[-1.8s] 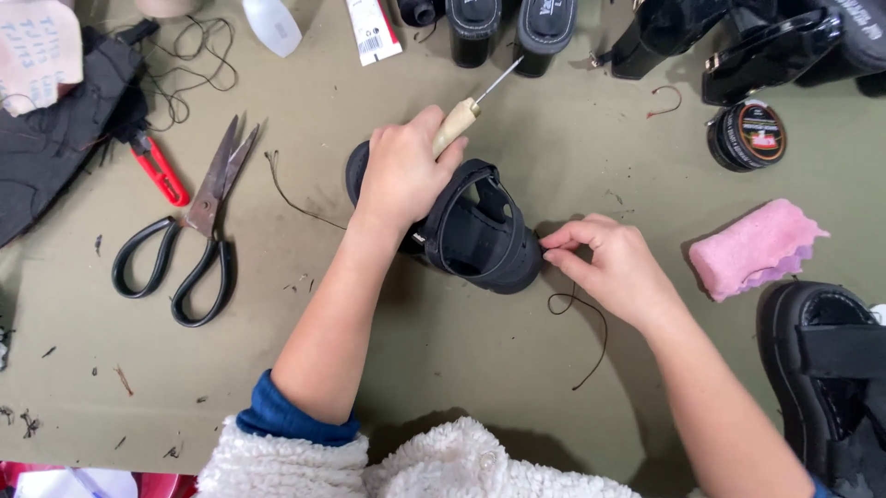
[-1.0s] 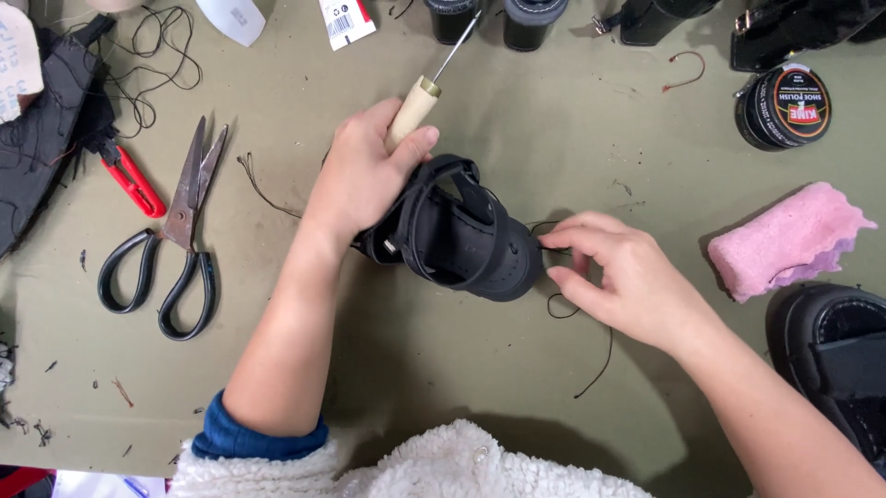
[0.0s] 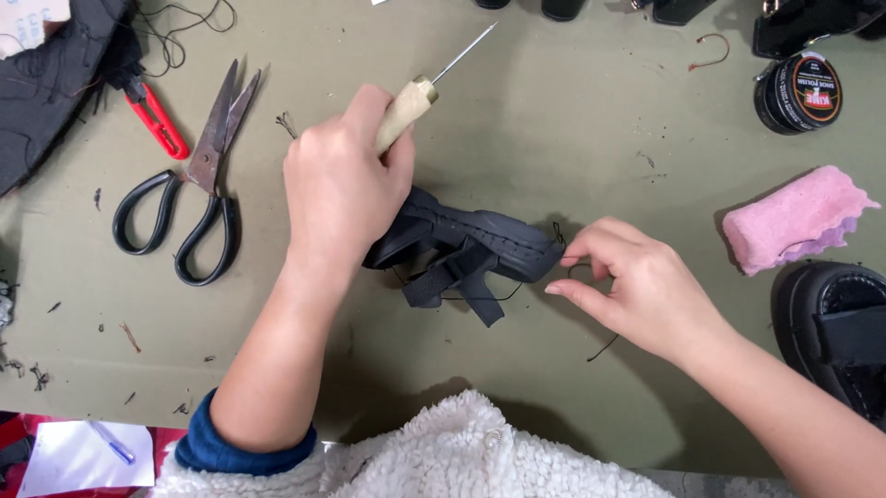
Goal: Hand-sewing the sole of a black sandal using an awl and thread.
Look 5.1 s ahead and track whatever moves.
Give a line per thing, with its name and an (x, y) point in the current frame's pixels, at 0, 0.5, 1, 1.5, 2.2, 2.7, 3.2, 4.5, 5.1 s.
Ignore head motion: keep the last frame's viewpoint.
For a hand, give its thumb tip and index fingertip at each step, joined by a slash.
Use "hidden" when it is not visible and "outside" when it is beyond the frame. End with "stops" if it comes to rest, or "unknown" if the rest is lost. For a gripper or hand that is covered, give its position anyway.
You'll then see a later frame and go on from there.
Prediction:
black strappy sandal: (450, 246) (453, 225) (451, 234) (439, 257) (449, 254) (439, 256) (450, 236) (453, 196) (450, 211)
wooden-handled awl: (414, 101) (416, 67) (419, 68) (439, 107) (461, 135) (442, 116) (416, 80) (488, 273) (533, 276)
black sewing thread: (576, 270) (580, 280) (586, 293) (581, 329) (615, 314) (621, 307) (631, 335) (705, 366) (705, 366)
left hand: (389, 122)/(379, 133) (400, 99)/(379, 112) (387, 118)/(377, 117) (416, 129)/(400, 137) (423, 147)/(410, 149) (414, 136)/(392, 145) (398, 110)/(366, 129) (479, 278)/(469, 258) (500, 278)/(500, 278)
right hand: (555, 289)/(573, 268) (572, 231)/(570, 222) (593, 259)/(572, 268) (583, 298)/(574, 322) (696, 325)/(685, 347) (751, 315)/(749, 249) outside/(755, 424) (503, 224)/(544, 204) (503, 240)/(537, 199)

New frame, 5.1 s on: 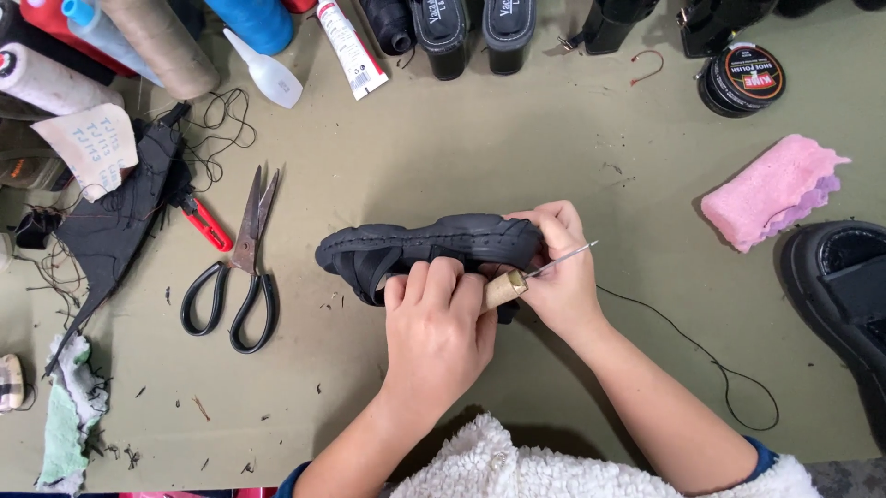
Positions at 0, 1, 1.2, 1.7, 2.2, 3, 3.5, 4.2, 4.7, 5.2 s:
black strappy sandal: (429, 246) (427, 256) (430, 255) (435, 244) (433, 245) (431, 257) (423, 275) (429, 264) (426, 255) (433, 248)
wooden-handled awl: (507, 286) (409, 343) (330, 373) (283, 415) (348, 386) (319, 344) (247, 390) (419, 335) (413, 420) (463, 369)
black sewing thread: (689, 340) (686, 332) (688, 334) (675, 336) (675, 335) (670, 334) (654, 324) (660, 324) (654, 319) (666, 324)
left hand: (480, 293)/(478, 293) (442, 349)/(439, 363) (384, 385)/(383, 394) (325, 430)/(322, 445) (374, 405)/(374, 410) (307, 362)/(316, 339) (298, 374)/(297, 338) (427, 334)/(425, 326) (452, 399)/(444, 414) (481, 358)/(472, 371)
right hand: (483, 262)/(505, 222) (479, 274)/(518, 188) (480, 269)/(499, 220) (492, 252)/(506, 246) (491, 254)/(508, 247) (475, 281)/(499, 224) (477, 292)/(488, 234) (476, 285)/(493, 230) (474, 280)/(490, 229) (482, 271)/(497, 225)

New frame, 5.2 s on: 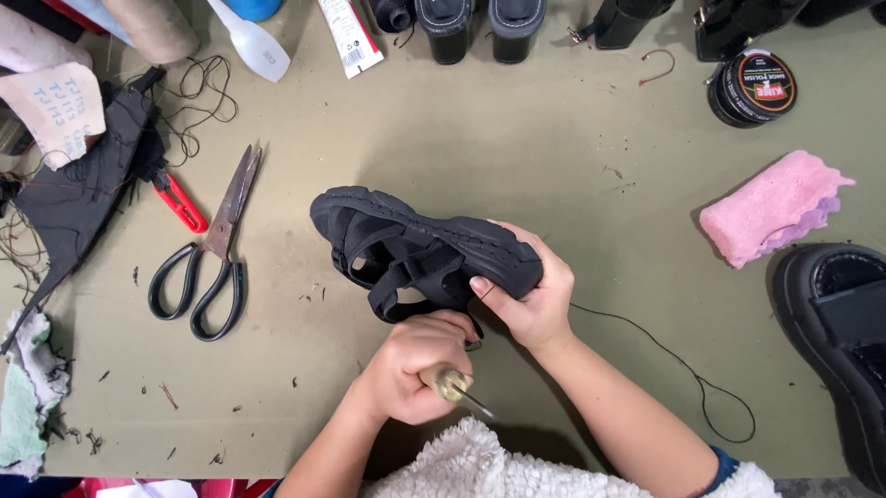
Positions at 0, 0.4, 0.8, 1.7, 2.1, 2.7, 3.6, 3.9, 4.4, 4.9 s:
black strappy sandal: (424, 249) (423, 251) (415, 264) (435, 270) (430, 272) (412, 280) (400, 274) (407, 268) (361, 253) (356, 251)
wooden-handled awl: (448, 382) (417, 359) (390, 334) (327, 278) (308, 279) (284, 281) (276, 277) (286, 283) (243, 267) (248, 271)
black sewing thread: (662, 346) (666, 349) (661, 351) (583, 315) (568, 304) (525, 284) (521, 295) (521, 286) (404, 374) (387, 379)
left hand: (468, 373)/(458, 384) (451, 364)/(438, 374) (434, 359)/(420, 371) (350, 284)/(358, 250) (339, 285)/(345, 253) (323, 284)/(330, 255) (316, 282)/(321, 251) (322, 285)/(327, 253) (289, 274)/(290, 241) (292, 276)/(289, 243)
right hand: (474, 277)/(492, 228) (474, 280)/(490, 230) (464, 292)/(483, 239) (523, 276)/(521, 221) (539, 256)/(541, 246) (527, 293)/(537, 300) (502, 251)/(512, 260) (511, 240)/(521, 249) (427, 222)/(453, 228) (428, 214)/(454, 223)

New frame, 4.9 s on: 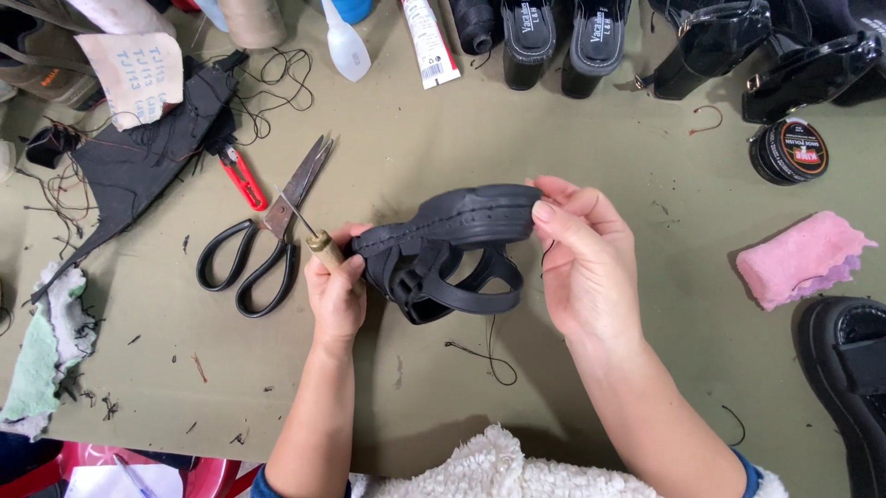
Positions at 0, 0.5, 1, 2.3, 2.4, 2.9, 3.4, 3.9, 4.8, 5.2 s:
black strappy sandal: (443, 239) (447, 257) (476, 247) (488, 249) (488, 249) (491, 248) (479, 256) (466, 261) stops
wooden-handled awl: (324, 248) (322, 259) (367, 267) (393, 275) (395, 276) (398, 279) (365, 263) (482, 346) (486, 339) (491, 337)
left hand: (365, 258)/(364, 226) (363, 269)/(366, 239) (391, 267)/(395, 238) (409, 269)/(414, 242) (409, 271)/(414, 244) (409, 272)/(418, 244) (387, 257)/(383, 228) (484, 368)/(472, 365) (491, 357)/(472, 359) (495, 355)/(474, 356)
right hand: (536, 210)/(558, 221) (550, 237)/(566, 245) (574, 223)/(582, 224) (540, 252)/(553, 195) (536, 250)/(558, 195) (537, 245)/(562, 199) (537, 258)/(561, 225) (518, 289)/(535, 243) (520, 294)/(534, 245) (526, 293)/(535, 243)

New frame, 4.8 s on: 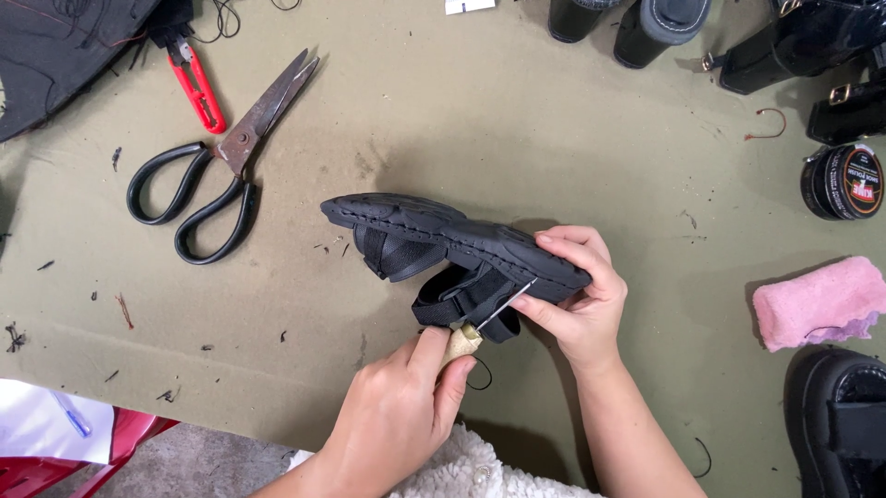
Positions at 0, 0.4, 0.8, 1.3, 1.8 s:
left hand: (464, 363)/(442, 361) (470, 360)/(445, 357) (477, 358)/(461, 350) (467, 380)/(450, 374) (466, 369)/(445, 363)

